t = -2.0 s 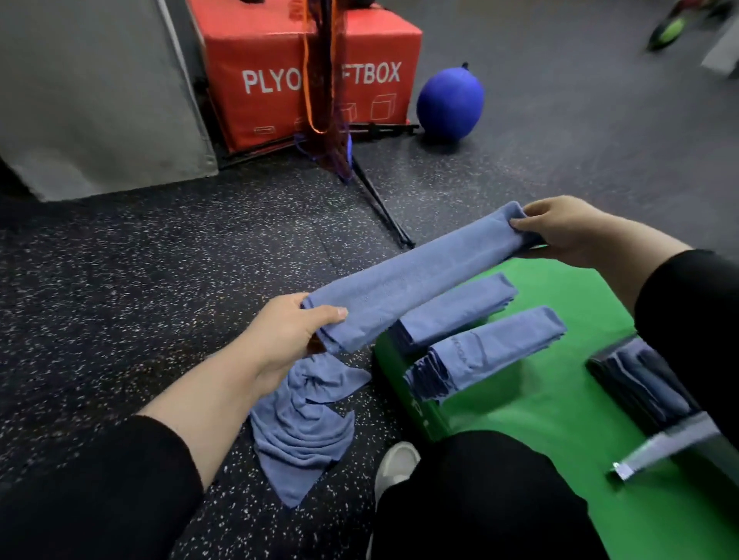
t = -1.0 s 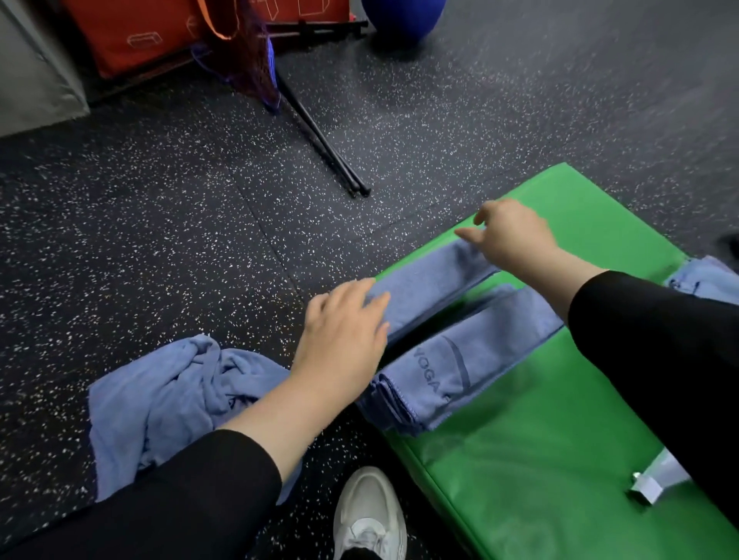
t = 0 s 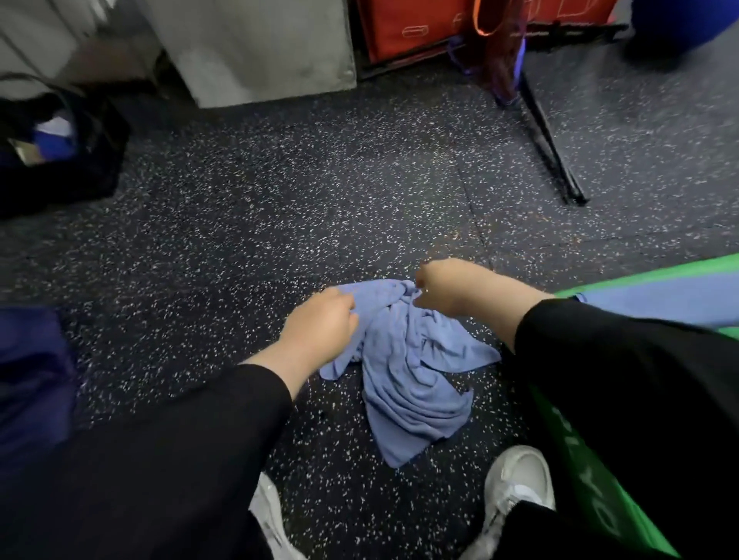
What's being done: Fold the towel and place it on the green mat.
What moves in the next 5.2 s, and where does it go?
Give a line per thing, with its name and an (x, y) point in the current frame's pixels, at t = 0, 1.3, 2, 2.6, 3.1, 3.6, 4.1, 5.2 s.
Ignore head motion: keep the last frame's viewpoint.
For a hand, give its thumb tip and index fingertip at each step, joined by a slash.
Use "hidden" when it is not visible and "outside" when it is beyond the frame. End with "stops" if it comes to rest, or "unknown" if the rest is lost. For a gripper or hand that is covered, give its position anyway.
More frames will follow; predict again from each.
blue towel: (402, 375) (372, 344) (292, 386) (298, 305) (303, 343) (326, 326) (328, 302) (313, 332)
left hand: (350, 313)/(345, 312) (325, 267)/(310, 243) (233, 169)/(254, 173) (167, 114)/(168, 160) (280, 159)/(250, 190) (279, 189)/(299, 220) (293, 253)/(297, 268) (290, 230)/(296, 248)
right hand: (420, 297)/(429, 292) (336, 230)/(333, 229) (234, 175)/(259, 155) (309, 198)/(353, 208) (272, 226)/(288, 209) (285, 164)/(303, 195) (348, 135)/(343, 117) (317, 234)/(266, 194)

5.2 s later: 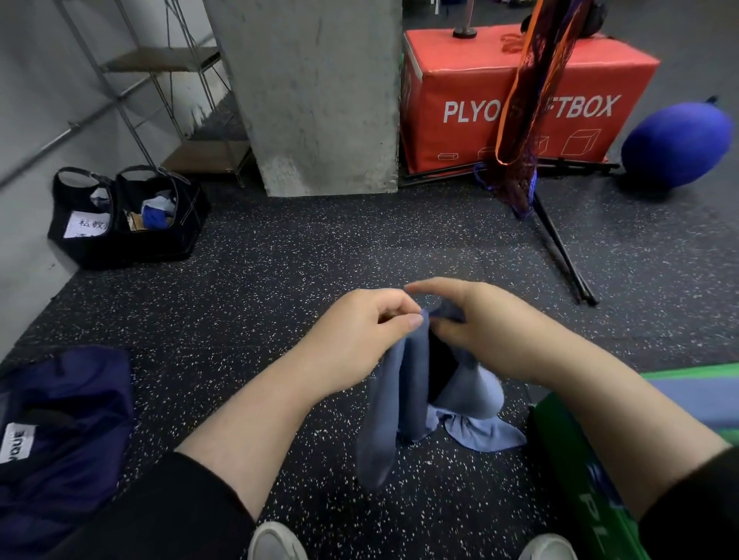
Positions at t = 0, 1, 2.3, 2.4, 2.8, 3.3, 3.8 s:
blue towel: (418, 387) (420, 389) (419, 377) (419, 369) (414, 383) (404, 356) (395, 372)
left hand: (419, 317)/(421, 329) (423, 313)/(417, 317) (391, 325)/(375, 339) (381, 312)/(360, 331) (403, 316)/(401, 322) (367, 272)/(356, 309) (394, 287)/(392, 302)
right hand: (430, 320)/(401, 293) (422, 323)/(417, 322) (443, 299)/(443, 304) (451, 299)/(450, 299) (427, 307)/(427, 314) (453, 294)/(468, 279) (421, 299)/(425, 320)

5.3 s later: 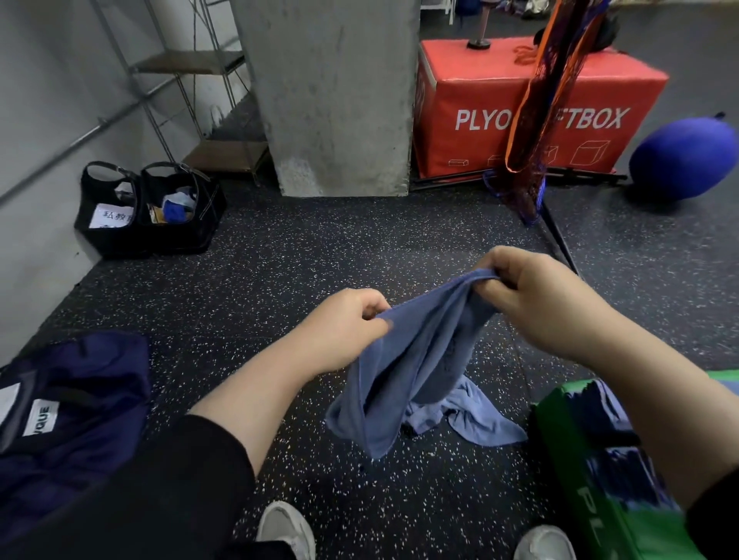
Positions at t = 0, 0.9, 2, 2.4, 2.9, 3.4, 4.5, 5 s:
blue towel: (410, 358) (412, 379) (428, 353) (360, 407) (448, 400) (422, 357) (411, 385) (413, 348)
left hand: (390, 321)/(391, 327) (281, 337)/(304, 323) (339, 261)/(344, 265) (442, 304)/(435, 311) (416, 320)/(422, 321) (343, 339)/(324, 354) (427, 294)/(412, 313) (412, 293)/(410, 306)
right hand: (481, 281)/(481, 293) (551, 318)/(580, 325) (575, 316)/(578, 314) (413, 333)/(420, 317) (418, 299)/(410, 313) (514, 270)/(501, 286) (433, 305)/(425, 322) (434, 300)/(419, 312)

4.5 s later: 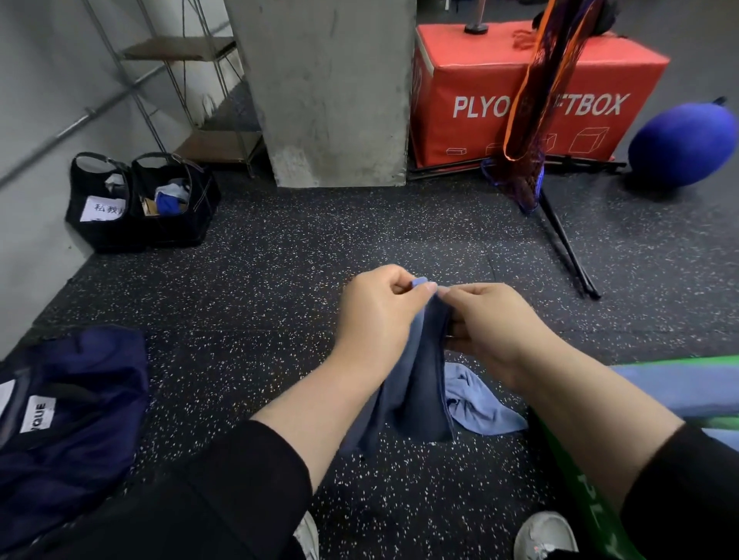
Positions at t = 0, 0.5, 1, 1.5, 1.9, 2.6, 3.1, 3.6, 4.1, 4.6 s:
blue towel: (413, 375) (415, 338) (409, 379) (432, 344) (406, 342) (413, 347) (401, 323) (424, 332) (468, 353) (476, 355)
left hand: (429, 282)/(415, 302) (414, 282)/(412, 295) (434, 308)/(451, 301) (427, 331)/(426, 287) (405, 283)/(387, 292) (387, 290)/(390, 286) (382, 266)/(387, 230) (438, 325)/(434, 298) (450, 401)/(452, 376) (400, 407)/(404, 401)
right hand: (435, 294)/(427, 312) (437, 289)/(421, 302) (440, 271)/(425, 282) (453, 289)/(427, 296) (453, 289)/(435, 287) (421, 293)/(439, 308) (426, 282)/(417, 279) (438, 256)/(431, 252) (553, 247)/(542, 241) (589, 280)/(577, 281)

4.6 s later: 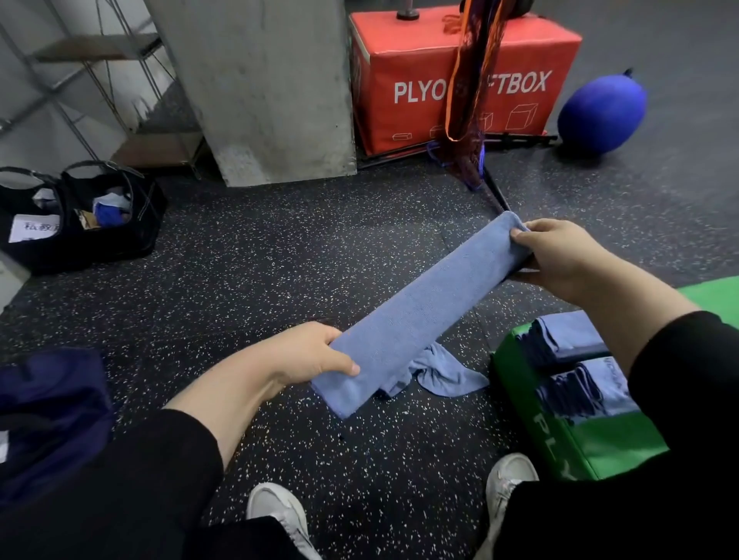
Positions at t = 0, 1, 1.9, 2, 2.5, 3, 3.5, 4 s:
blue towel: (423, 314) (629, 309) (614, 328) (618, 326) (611, 329) (603, 325) (598, 326) (612, 328)
left hand: (358, 369)/(362, 364) (541, 317)/(529, 321) (576, 350)/(577, 335) (576, 346)/(580, 331) (572, 338)/(557, 317) (572, 333)/(559, 335) (573, 328)/(561, 336) (611, 344)/(583, 334)
right hand: (513, 234)/(503, 237) outside (647, 306)/(666, 305) (650, 305)/(667, 303) (657, 326)/(654, 302) (640, 309)/(645, 292) (635, 307)/(638, 296) (636, 319)/(636, 310)

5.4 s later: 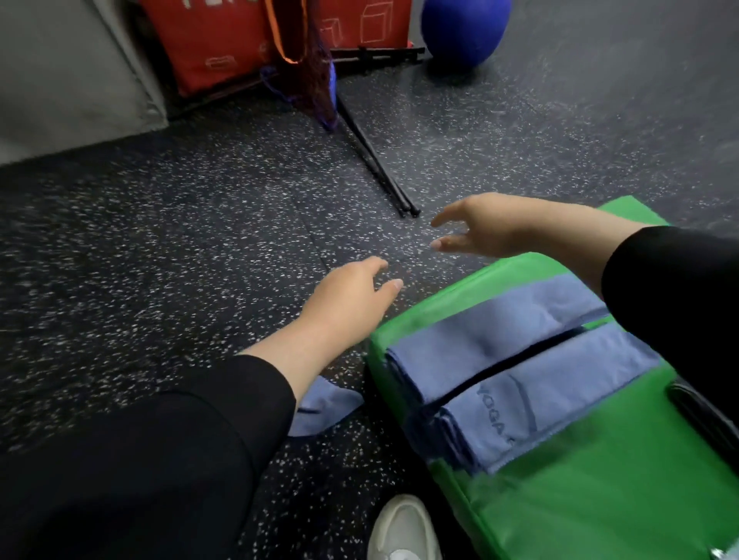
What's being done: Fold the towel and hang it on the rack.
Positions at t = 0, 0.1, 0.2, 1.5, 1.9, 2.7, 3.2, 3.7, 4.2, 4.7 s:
blue towel: (321, 406) (321, 406) (321, 406) outside hidden hidden hidden hidden hidden hidden
left hand: (399, 279)/(385, 261) (341, 280)/(330, 263) (273, 297)/(265, 283) outside unknown
right hand: (431, 248)/(432, 226) (370, 258)/(374, 234) (300, 285)/(307, 257) outside unknown

